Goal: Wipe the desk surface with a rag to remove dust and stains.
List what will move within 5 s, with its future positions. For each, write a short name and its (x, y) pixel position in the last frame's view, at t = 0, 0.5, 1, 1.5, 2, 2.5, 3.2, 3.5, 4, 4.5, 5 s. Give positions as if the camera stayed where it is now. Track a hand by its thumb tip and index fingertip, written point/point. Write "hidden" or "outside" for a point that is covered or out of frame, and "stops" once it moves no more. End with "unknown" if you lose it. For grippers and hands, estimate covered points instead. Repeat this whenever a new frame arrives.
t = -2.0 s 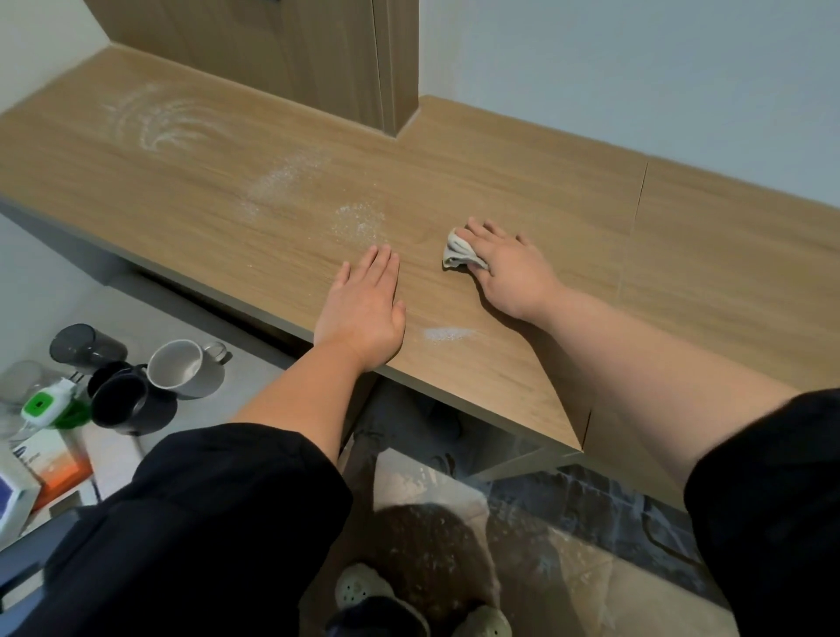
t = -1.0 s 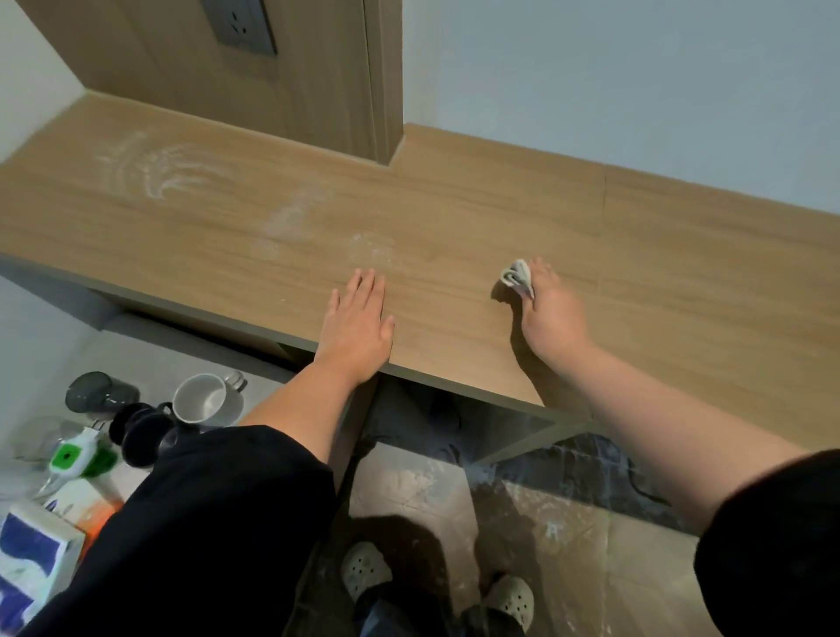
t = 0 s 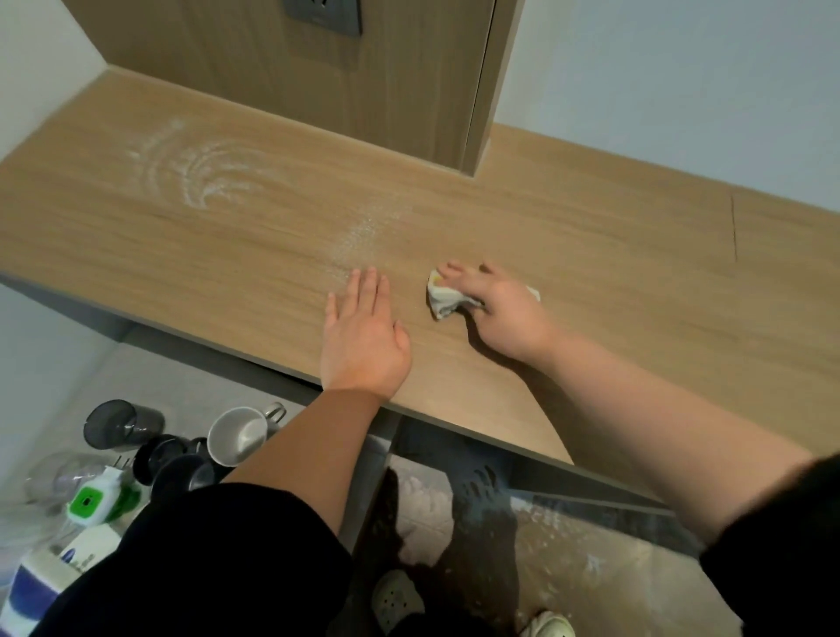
small off-white rag: (449, 297) (507, 223) (432, 315) (494, 366) (563, 457) (680, 334) (685, 353) (641, 331) (518, 270) (543, 473) (591, 342)
left hand: (394, 314)/(379, 266) (394, 314)/(376, 265) (389, 314)/(378, 267) (443, 336)/(432, 286) (475, 349)/(453, 302) (473, 348)/(452, 302) (472, 351)/(454, 302) (471, 351)/(452, 301) (465, 353)/(451, 300) (462, 352)/(450, 301) (469, 351)/(455, 301)
right hand: (469, 301)/(437, 271) (524, 241)/(506, 210) (452, 313)/(418, 306) (516, 358)/(476, 355) (588, 455)/(544, 450) (697, 349)/(669, 350) (706, 375)/(693, 325) (660, 354)/(661, 304) (542, 284)/(515, 245) (577, 469)/(514, 453) (592, 359)/(596, 310)

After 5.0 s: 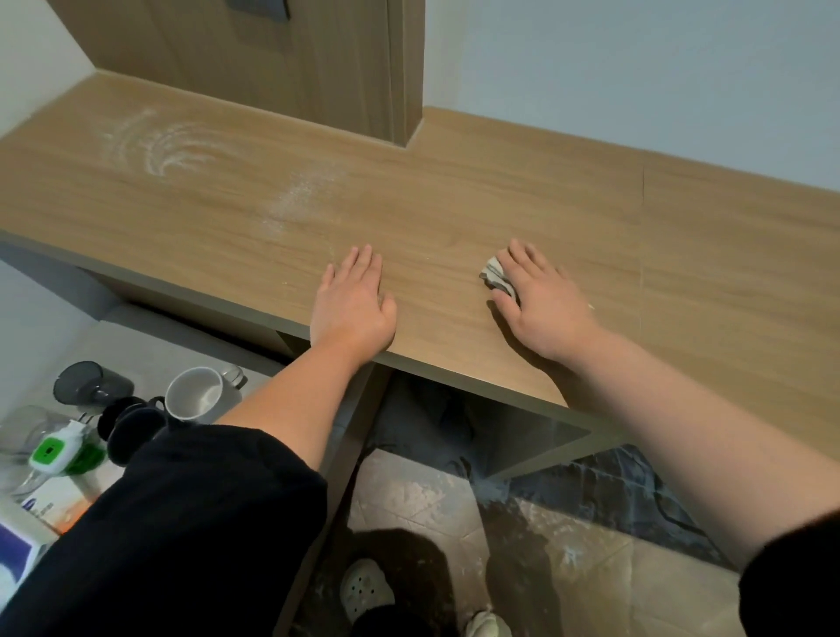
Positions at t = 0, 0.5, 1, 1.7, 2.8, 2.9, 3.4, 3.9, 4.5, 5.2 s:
small off-white rag: (497, 276) (427, 223) (376, 167) (286, 236) (304, 137) (296, 141) (270, 227) (298, 284) (336, 208) (427, 229)
left hand: (386, 285)/(376, 244) (263, 237)/(248, 193) (253, 244)/(233, 205) (245, 246)/(233, 205) (239, 244)/(233, 208) stops
right hand: (495, 289)/(503, 249) (439, 243)/(436, 209) (394, 175)/(383, 148) (311, 238)/(264, 215) (326, 139)/(305, 122) (320, 148)/(300, 130) (300, 217)/(256, 219) (324, 269)/(278, 279) (368, 213)/(334, 203) (444, 249)/(448, 210)

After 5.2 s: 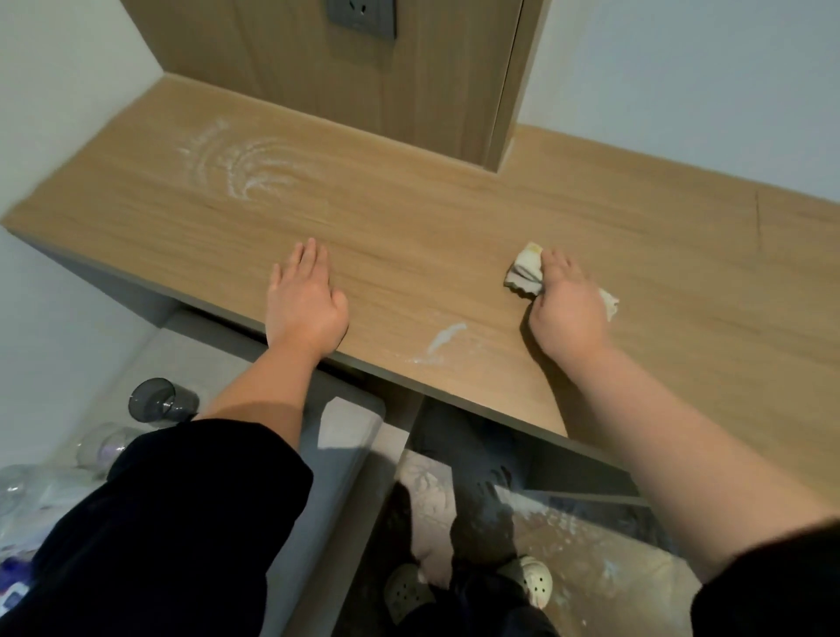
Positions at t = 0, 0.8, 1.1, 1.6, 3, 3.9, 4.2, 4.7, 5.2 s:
small off-white rag: (528, 271) (537, 265) (473, 295) (461, 202) (540, 490) (551, 359) (482, 285) (348, 163) (228, 89)
left hand: (331, 283)/(317, 241) (333, 283)/(317, 240) (334, 283)/(317, 241) (335, 282)/(319, 239) (431, 335)/(407, 292) (437, 335)/(410, 294) (415, 320)/(391, 274) (189, 229)/(170, 195) (164, 205)/(136, 179)
right hand: (549, 296)/(551, 251) (547, 275)/(548, 240) (484, 313)/(481, 265) (478, 207)/(469, 183) (554, 461)/(513, 485) (583, 368)/(557, 317) (504, 296)/(490, 255) (360, 172)/(360, 141) (250, 85)/(225, 70)

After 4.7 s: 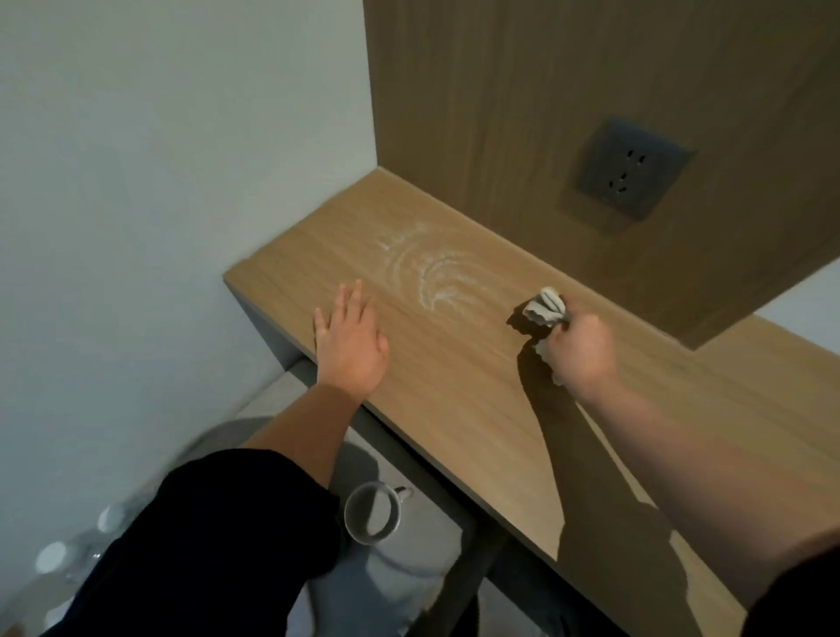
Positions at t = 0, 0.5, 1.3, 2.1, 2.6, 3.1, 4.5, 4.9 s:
small off-white rag: (546, 309) (444, 207) (411, 290) (444, 257) (466, 241) (453, 292) (452, 359) (554, 467)
left hand: (378, 328)/(369, 291) (357, 294)/(339, 264) (359, 294)/(339, 264) (360, 293)/(340, 265) (359, 293)/(339, 264) (360, 295)/(341, 269) (393, 353)/(384, 313) (449, 386)/(431, 347)
right hand: (560, 324)/(562, 289) (467, 210)/(447, 191) (436, 288)/(401, 288) (475, 262)/(445, 249) (494, 244)/(464, 223) (471, 310)/(469, 276) (467, 360)/(442, 355) (568, 465)/(536, 461)

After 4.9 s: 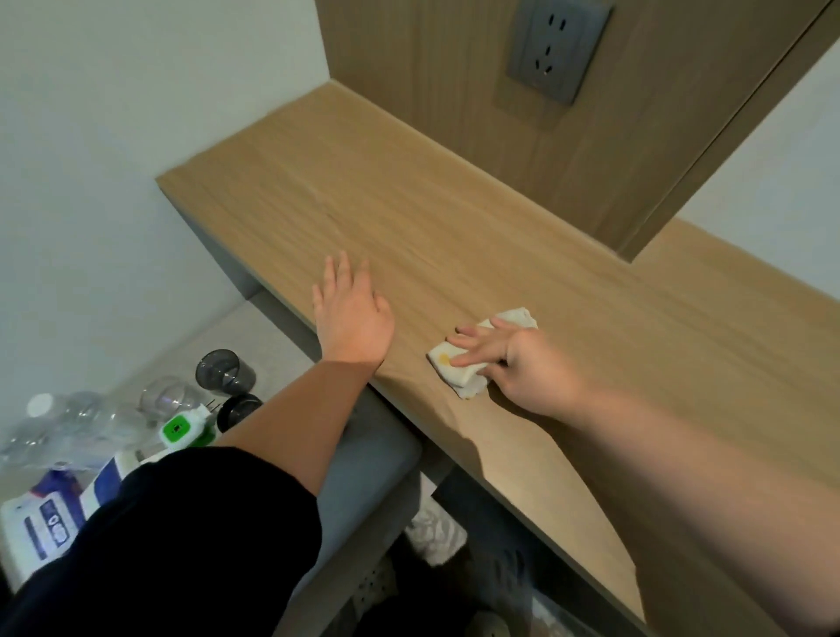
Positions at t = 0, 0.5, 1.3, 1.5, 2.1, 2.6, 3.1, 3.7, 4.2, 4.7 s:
small off-white rag: (465, 365) (475, 250) (516, 299) (507, 335) (519, 282) (412, 200) (353, 108) (278, 153) (323, 211) (324, 222)
left hand: (370, 288)/(356, 251) (393, 300)/(372, 265) (392, 299)/(373, 265) (393, 298)/(374, 264) (391, 299)/(371, 261) (340, 269)/(324, 223) (267, 199)/(229, 182) (265, 206)/(234, 179) stops
right hand: (479, 365)/(446, 358) (484, 243)/(469, 224) (545, 308)/(507, 286) (539, 356)/(495, 316) (526, 301)/(521, 264) (427, 208)/(412, 176) (367, 110)/(359, 95) (306, 146)/(273, 144) (341, 199)/(308, 199) (344, 216)/(311, 210)

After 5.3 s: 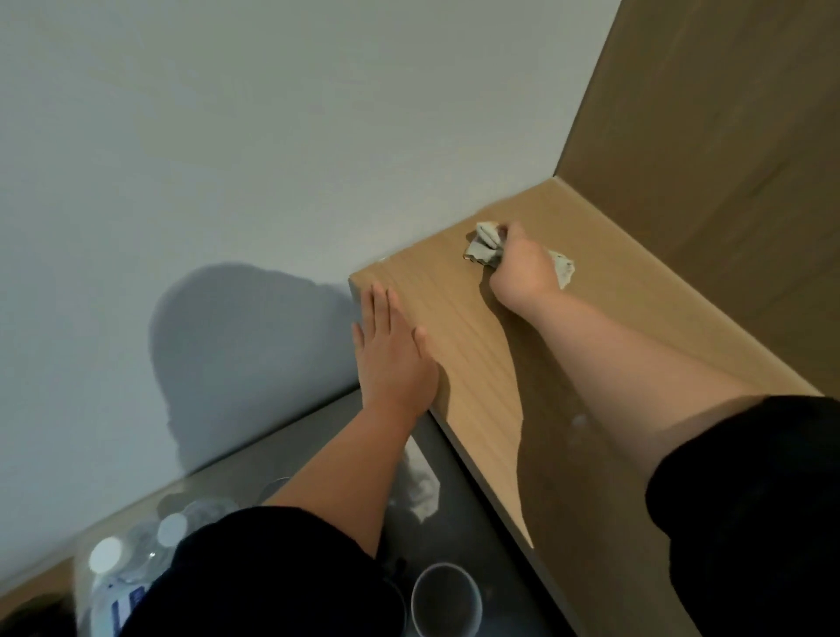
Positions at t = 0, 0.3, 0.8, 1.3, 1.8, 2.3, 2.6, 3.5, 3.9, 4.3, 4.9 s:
small off-white rag: (488, 244) (413, 279) (505, 423) (609, 343) (594, 428) outside outside outside outside outside outside
left hand: (408, 323)/(378, 283) (404, 319)/(376, 280) (423, 336)/(390, 302) (485, 389)/(454, 344) (484, 387)/(458, 345) (584, 487)/(555, 427) (694, 572)/(669, 494) (721, 619)/(688, 532) (729, 634)/(697, 543) outside/(736, 566) outside/(794, 617)
right hand: (506, 269)/(500, 238) (444, 285)/(407, 263) (540, 420)/(482, 419) (664, 356)/(603, 320) (641, 437)/(576, 418) outside outside outside outside outside outside

